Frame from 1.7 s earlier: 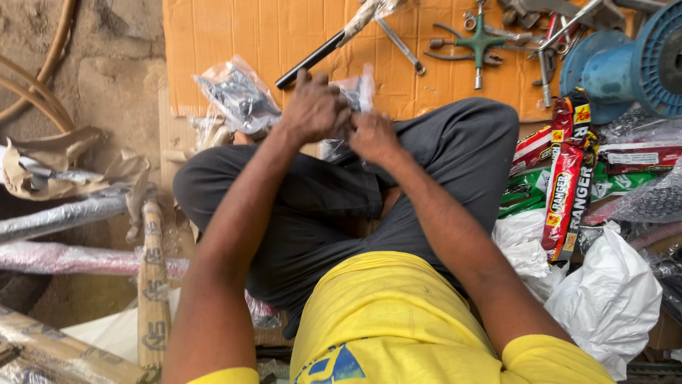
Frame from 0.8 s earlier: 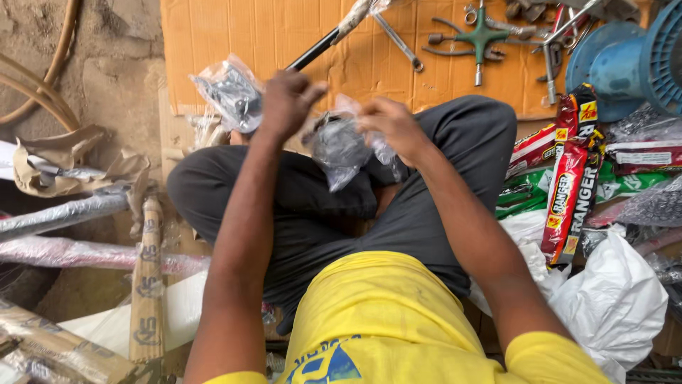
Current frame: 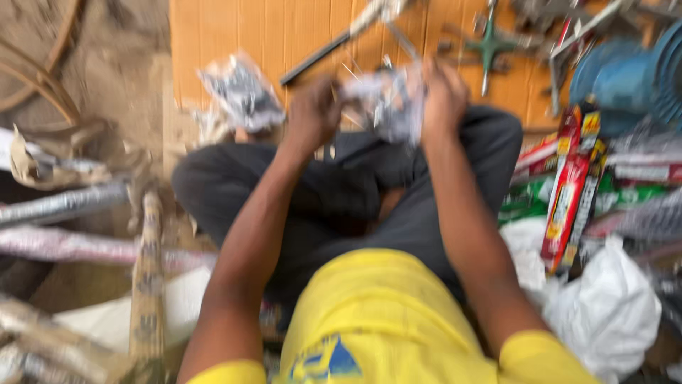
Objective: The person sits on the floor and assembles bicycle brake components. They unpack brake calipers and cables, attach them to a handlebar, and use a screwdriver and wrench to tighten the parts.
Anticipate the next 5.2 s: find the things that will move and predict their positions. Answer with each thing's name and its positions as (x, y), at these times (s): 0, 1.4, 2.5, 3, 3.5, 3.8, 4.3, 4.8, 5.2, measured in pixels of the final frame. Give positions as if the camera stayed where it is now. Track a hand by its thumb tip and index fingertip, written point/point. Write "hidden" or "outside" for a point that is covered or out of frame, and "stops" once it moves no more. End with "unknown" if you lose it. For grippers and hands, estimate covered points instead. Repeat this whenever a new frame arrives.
clear plastic bag: (384, 101) (343, 62) (233, 342) hidden hidden hidden hidden hidden hidden
black brake caliper: hidden (308, 115) (308, 115) (350, 86) (429, 82) (429, 82) (407, 59) (394, 42) (375, 38)
silver three-way socket wrench: (555, 58) (555, 58) (555, 58) (555, 58) (555, 58) (555, 58) (570, 39) (536, 118) (536, 118)
left hand: (347, 94)/(336, 86) (312, 79)/(304, 58) (230, 341)/(232, 332) (306, 271)/(289, 257) (351, 82)/(374, 73) (384, 101)/(392, 92) (379, 90)/(381, 72) (381, 87)/(375, 62) (383, 99)/(378, 64)
right hand: (422, 62)/(414, 65) (398, 58)/(399, 46) (308, 123)/(320, 100) (367, 85)/(359, 93) (397, 120)/(397, 111) (406, 107)/(408, 96) (543, 65)/(556, 35) (545, 54)/(545, 46) (521, 64)/(519, 62)

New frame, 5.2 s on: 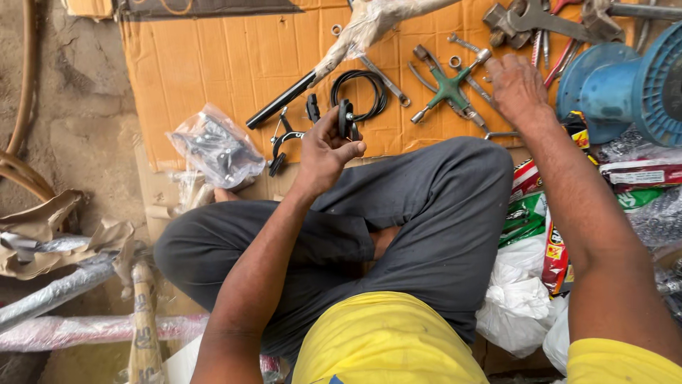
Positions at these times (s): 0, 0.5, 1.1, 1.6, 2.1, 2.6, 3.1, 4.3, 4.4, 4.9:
black brake caliper: (343, 119) (336, 143) (320, 291) (313, 187) (306, 170) (317, 174) (321, 181) (245, 200) (241, 199) (218, 158)
small silver wrench: hidden (378, 158) (374, 211) (382, 118) (342, 137) (353, 127) (353, 124) (336, 140) (329, 139) (292, 132)
left hand: (363, 143)/(353, 106) (363, 162)/(361, 122) (373, 242)/(370, 206) (346, 159)/(327, 130) (344, 150)/(333, 124) (344, 160)/(334, 122) (340, 163)/(330, 123) (269, 116)/(319, 148) (262, 115)/(310, 149) (269, 108)/(298, 139)
right hand: (499, 78)/(496, 75) (405, 166)/(393, 162) (379, 221)/(393, 216) (365, 107)/(360, 114) (336, 140)/(344, 139) (349, 133)/(352, 135) (339, 129)/(342, 133) (310, 142)/(309, 140) (310, 145)/(310, 139) (293, 141)/(298, 135)

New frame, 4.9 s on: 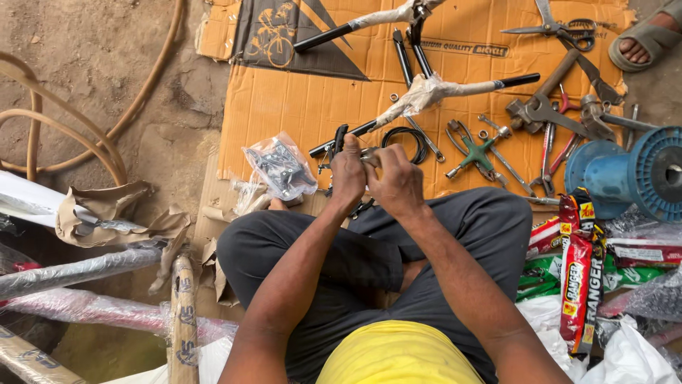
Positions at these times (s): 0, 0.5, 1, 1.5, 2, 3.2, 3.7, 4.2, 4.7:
black brake caliper: (345, 147) (357, 145) (368, 145) (367, 147) (364, 148) (370, 149) (370, 141) (380, 147) (379, 154)
small silver wrench: (370, 156) (383, 163) (386, 157) (377, 161) (382, 154) (383, 156) (389, 146) (394, 151) (395, 157)
left hand: (352, 136)/(363, 168) (342, 130)/(369, 154) (359, 131)/(373, 161) (352, 126)/(376, 156) (360, 129)/(371, 159) (356, 134)/(372, 157) (359, 132)/(378, 161) (372, 132)/(387, 161) (374, 136)/(386, 161)
right hand: (369, 164)/(375, 159) (374, 170)/(378, 169) (393, 157)/(393, 154) (378, 152)/(384, 160) (396, 144)/(405, 147) (388, 156)/(394, 153) (400, 151)/(404, 148) (401, 155)/(406, 153) (404, 156)/(409, 153)

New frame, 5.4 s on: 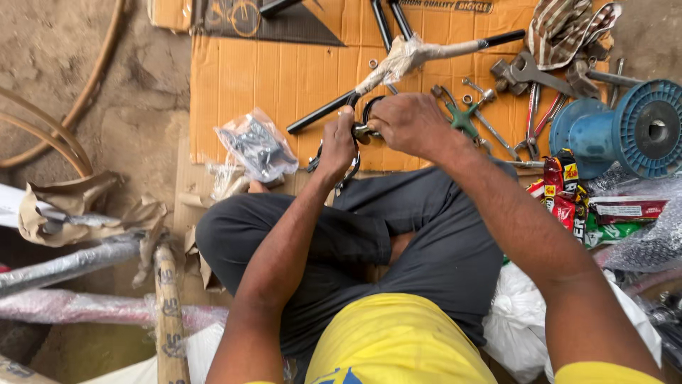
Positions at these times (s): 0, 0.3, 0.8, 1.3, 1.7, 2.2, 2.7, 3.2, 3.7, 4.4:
small silver wrench: (368, 130) (364, 126) (372, 121) (368, 131) (369, 131) (365, 139) (413, 105) (378, 114) (377, 113) (399, 113)
left hand: (351, 107)/(357, 130) (342, 105)/(359, 128) (345, 101)/(362, 134) (342, 107)/(358, 135) (349, 104)/(360, 134) (349, 114)/(357, 140) (335, 126)/(332, 128) (332, 127)/(338, 121) (344, 126)/(351, 118) (370, 135)/(369, 121)
right hand: (373, 120)/(385, 118) (367, 124)/(381, 124) (380, 123)/(389, 121) (368, 133)/(374, 135) (374, 125)/(380, 122) (363, 132)/(375, 134) (406, 113)/(397, 122) (384, 129)/(373, 103) (372, 120)/(362, 107) (384, 113)/(382, 123)

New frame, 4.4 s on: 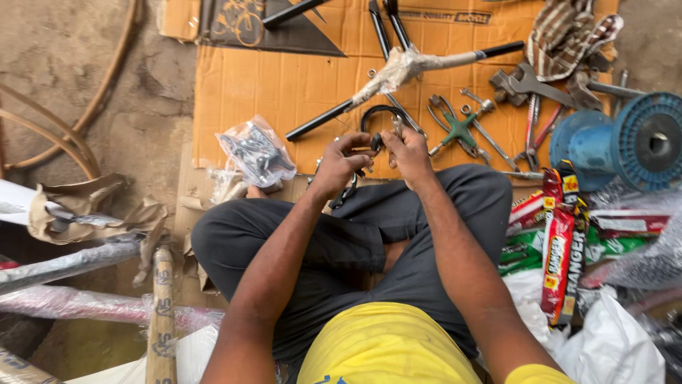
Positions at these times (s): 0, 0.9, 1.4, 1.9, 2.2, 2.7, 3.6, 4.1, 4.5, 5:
small silver wrench: (399, 129) (389, 121) (386, 122) (386, 126) (386, 126) (382, 126) (389, 123) stops
left hand: (370, 151)/(370, 137) (373, 140)/(373, 148) (361, 131)/(369, 147) (368, 134)/(370, 145) (367, 134)/(368, 144) (363, 150)/(365, 152) (371, 138)/(372, 143) (380, 146)/(369, 146) (369, 142)/(363, 137) (370, 140)/(360, 128)

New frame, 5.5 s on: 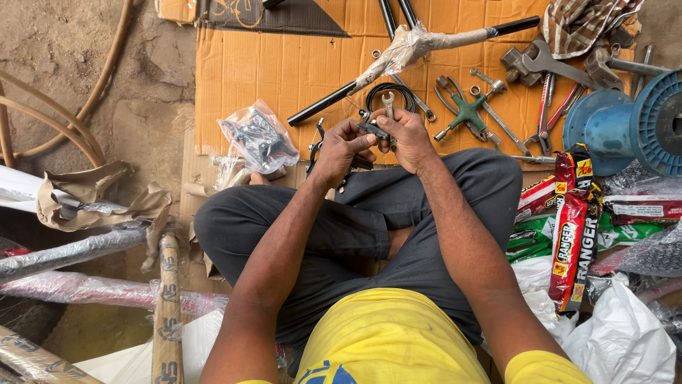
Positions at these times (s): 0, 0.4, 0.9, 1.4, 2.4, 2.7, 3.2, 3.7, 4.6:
black brake caliper: (369, 137) (366, 141) (370, 132) (363, 122) (339, 116) (339, 113) (363, 153) (308, 103) (320, 93)
small silver wrench: (389, 107) (385, 110) (390, 105) (383, 100) (352, 103) (341, 104) (383, 140) (388, 77) (346, 122)
left hand: (372, 135)/(366, 136) (377, 134)/(376, 141) (380, 134)/(376, 135) (377, 128)/(369, 134) (355, 117)/(347, 119) (359, 122)/(351, 113) (370, 165)/(368, 158) (274, 69)/(310, 101) (299, 91)/(299, 93)
right hand: (380, 117)/(373, 119) (375, 119)/(370, 122) (381, 113)/(376, 116) (373, 106)/(374, 106) (367, 119)/(359, 99) (360, 115)/(350, 102) (369, 116)/(370, 115) (398, 80)/(395, 70) (359, 103)/(357, 113)

